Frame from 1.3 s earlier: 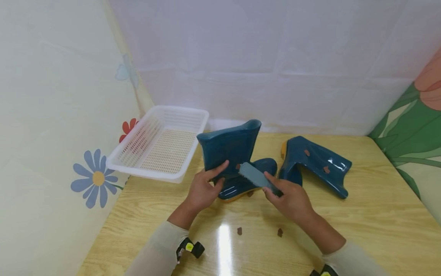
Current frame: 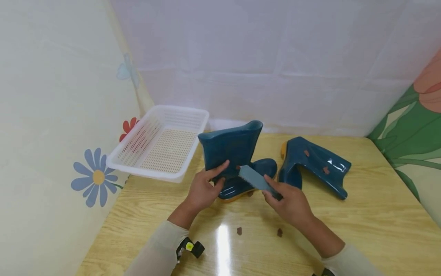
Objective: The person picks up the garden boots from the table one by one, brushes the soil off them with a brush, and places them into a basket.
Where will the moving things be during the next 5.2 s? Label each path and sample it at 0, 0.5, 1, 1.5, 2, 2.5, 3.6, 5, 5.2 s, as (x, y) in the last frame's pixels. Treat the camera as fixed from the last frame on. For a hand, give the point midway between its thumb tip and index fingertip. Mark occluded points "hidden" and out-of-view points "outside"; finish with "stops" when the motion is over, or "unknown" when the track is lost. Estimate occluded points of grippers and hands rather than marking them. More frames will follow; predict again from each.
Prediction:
blue-grey cleaning brush: (259, 182) (257, 182) (258, 180) (259, 179) (262, 177) (261, 183) (264, 183) (277, 191) (279, 193)
right hand: (258, 185) (256, 185) (257, 184) (257, 183) (259, 182) (259, 186) (262, 187) (274, 194) (276, 195)

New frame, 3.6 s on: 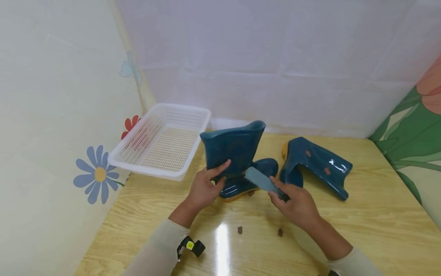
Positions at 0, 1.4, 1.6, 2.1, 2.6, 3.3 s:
dark teal rubber boot: (234, 161) (231, 157) (230, 155) (225, 148) (218, 137) (203, 119)
blue-grey cleaning brush: (265, 183) (278, 191) (280, 193) stops
left hand: (220, 170) (217, 164) (216, 162) (211, 156) (204, 145) (191, 128)
right hand: (263, 187) (275, 194) (277, 195) stops

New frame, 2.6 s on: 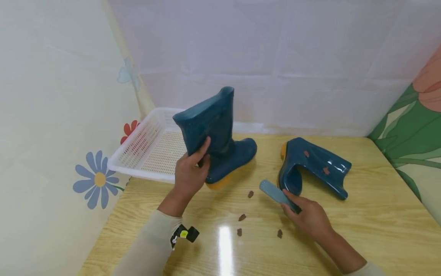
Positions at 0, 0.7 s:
dark teal rubber boot: (215, 140) (200, 122)
left hand: (201, 147) (188, 131)

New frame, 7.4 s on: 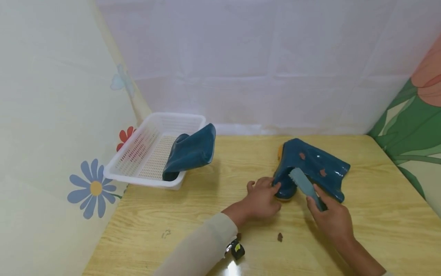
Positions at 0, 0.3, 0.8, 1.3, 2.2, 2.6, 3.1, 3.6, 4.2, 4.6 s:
dark teal rubber boot: (307, 163) (301, 167) (290, 172) (290, 172) (290, 166) (280, 159) (271, 154) (267, 163) (255, 164) (254, 166)
blue-grey cleaning brush: (306, 186) (307, 187) (309, 187) (309, 187) (341, 185) (335, 185) (330, 186) (325, 191) (305, 195) (296, 189)
left hand: (273, 193) (261, 193) (245, 194) (268, 194) (278, 182) (273, 165) (260, 150) (248, 153) (234, 158) (233, 160)
right hand: (305, 192) (306, 193) (307, 193) (308, 193) (337, 188) (333, 188) (327, 190) (322, 194) (304, 199) (294, 193)

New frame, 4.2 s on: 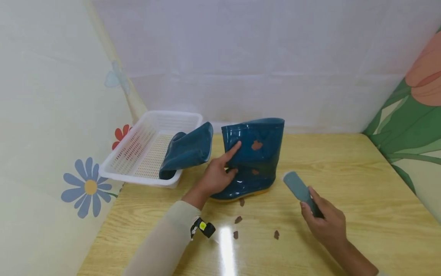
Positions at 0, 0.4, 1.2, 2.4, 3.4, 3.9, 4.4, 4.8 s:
blue-grey cleaning brush: (302, 193) (293, 187) (268, 186) (268, 187) (270, 190) (270, 191) stops
right hand: (300, 197) (290, 191) (267, 190) (268, 191) (268, 194) stops

